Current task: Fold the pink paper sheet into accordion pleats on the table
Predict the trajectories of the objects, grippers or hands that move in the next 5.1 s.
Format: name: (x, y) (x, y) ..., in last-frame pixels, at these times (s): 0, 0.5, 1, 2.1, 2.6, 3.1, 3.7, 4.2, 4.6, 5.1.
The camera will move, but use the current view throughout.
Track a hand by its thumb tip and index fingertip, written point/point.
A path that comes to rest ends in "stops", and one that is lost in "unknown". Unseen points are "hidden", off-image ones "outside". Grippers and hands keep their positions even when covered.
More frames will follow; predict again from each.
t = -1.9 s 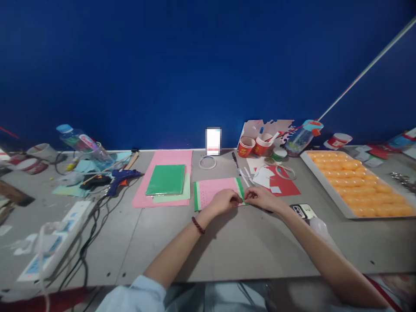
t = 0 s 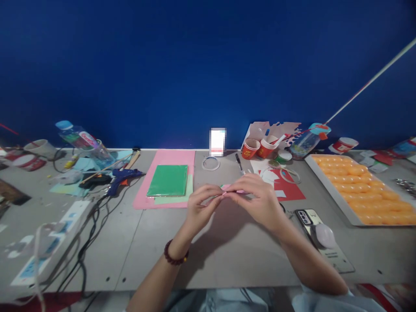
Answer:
pleated pink paper sheet with green edges: (225, 191) (230, 191) (221, 218) (222, 200) (221, 198) (222, 192) (215, 201) (214, 203) (211, 207) (215, 197)
left hand: (224, 196)/(226, 195) (226, 195)/(230, 197) (227, 184)/(229, 192) (226, 183)/(229, 186) (227, 181)/(228, 182) (225, 183)/(227, 187) (223, 181)/(225, 184) (223, 183)/(227, 188) (221, 181)/(227, 184) (222, 179)/(226, 181)
right hand: (226, 192)/(225, 194) (230, 191)/(229, 194) (229, 186)/(229, 187) (231, 183)/(230, 183) (236, 177)/(234, 178) (231, 184)/(229, 171) (231, 179)/(228, 178) (228, 182)/(226, 184) (231, 178)/(228, 179) (229, 175)/(221, 173)

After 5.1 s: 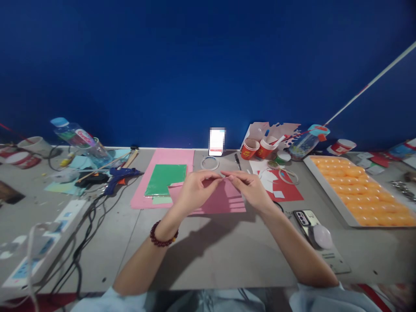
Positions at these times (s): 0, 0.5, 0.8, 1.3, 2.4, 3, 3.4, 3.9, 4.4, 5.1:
pleated pink paper sheet with green edges: (214, 198) (212, 196) (212, 192) (216, 193) (212, 210) (213, 208) (215, 202) (217, 200) (214, 202) (214, 196)
left hand: (221, 179)/(225, 182) (220, 179)/(221, 178) (216, 178)/(219, 180) (222, 182)/(223, 188) (219, 182)/(216, 191) (221, 187)/(219, 190) (220, 187)/(224, 182) (219, 185)/(222, 190) (219, 184)/(222, 188) (220, 181)/(223, 185)
right hand: (229, 176)/(220, 174) (230, 175)/(226, 175) (232, 175)/(228, 175) (226, 182)/(222, 178) (226, 181)/(226, 184) (229, 178)/(228, 181) (228, 179)/(226, 181) (225, 183)/(223, 184) (226, 182)/(224, 180) (229, 178)/(230, 181)

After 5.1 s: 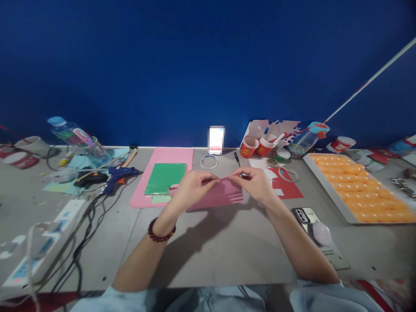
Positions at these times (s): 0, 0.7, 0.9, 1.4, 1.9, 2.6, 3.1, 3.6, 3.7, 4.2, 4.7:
pleated pink paper sheet with green edges: (213, 195) (213, 191) (213, 191) (216, 189) (218, 182) (223, 175) (223, 177) (218, 188) stops

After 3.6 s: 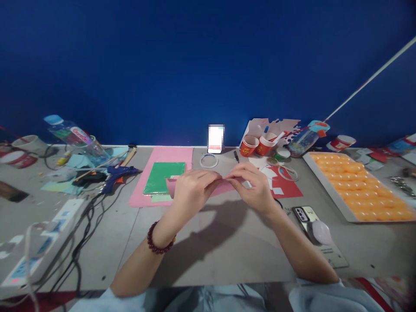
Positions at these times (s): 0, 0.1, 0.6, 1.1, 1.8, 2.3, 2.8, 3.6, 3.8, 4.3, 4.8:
pleated pink paper sheet with green edges: (217, 187) (217, 187) (217, 190) (216, 190) (217, 190) (218, 191) (218, 187) (218, 193) (218, 193) (218, 200) (219, 198)
left hand: (220, 179)/(222, 181) (220, 180)/(221, 182) (221, 180)/(222, 182) (217, 181)/(217, 185) (216, 181)/(217, 185) (217, 181)/(218, 181) (214, 181)/(214, 184) (217, 183)/(217, 186) (217, 182)/(217, 186) (213, 185)/(217, 189) (215, 183)/(216, 187)

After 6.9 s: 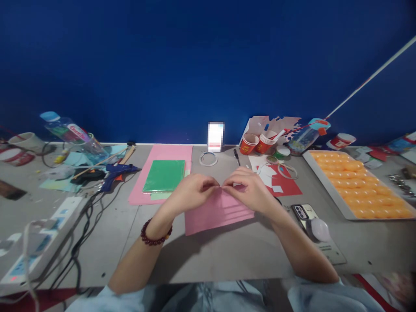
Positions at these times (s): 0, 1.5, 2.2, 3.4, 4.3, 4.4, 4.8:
pleated pink paper sheet with green edges: (218, 210) (219, 203) (220, 201) (219, 200) (219, 199) (219, 199) (219, 195)

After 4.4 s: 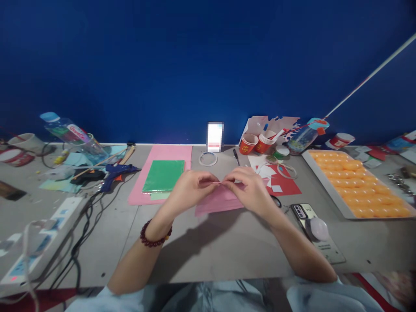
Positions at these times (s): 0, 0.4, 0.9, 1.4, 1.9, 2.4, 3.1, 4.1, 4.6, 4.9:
pleated pink paper sheet with green edges: (218, 198) (219, 194) (219, 199) (222, 200) (222, 196) (221, 197) (222, 196) (222, 191) stops
left hand: (218, 184)/(219, 188) (218, 184)/(216, 189) (221, 183)/(222, 186) (220, 180)/(221, 186) (222, 179)/(220, 181) (222, 178)/(220, 183) (221, 177)/(223, 180) (222, 179)/(223, 176) (219, 176)/(220, 178) (222, 179)/(222, 178)
right hand: (222, 181)/(225, 187) (223, 181)/(225, 187) (226, 181)/(227, 187) (223, 180)/(223, 183) (226, 178)/(226, 183) (226, 178)/(223, 180) (227, 178)/(226, 182) (228, 176)/(227, 181) (225, 178)/(222, 179) (228, 176)/(226, 181)

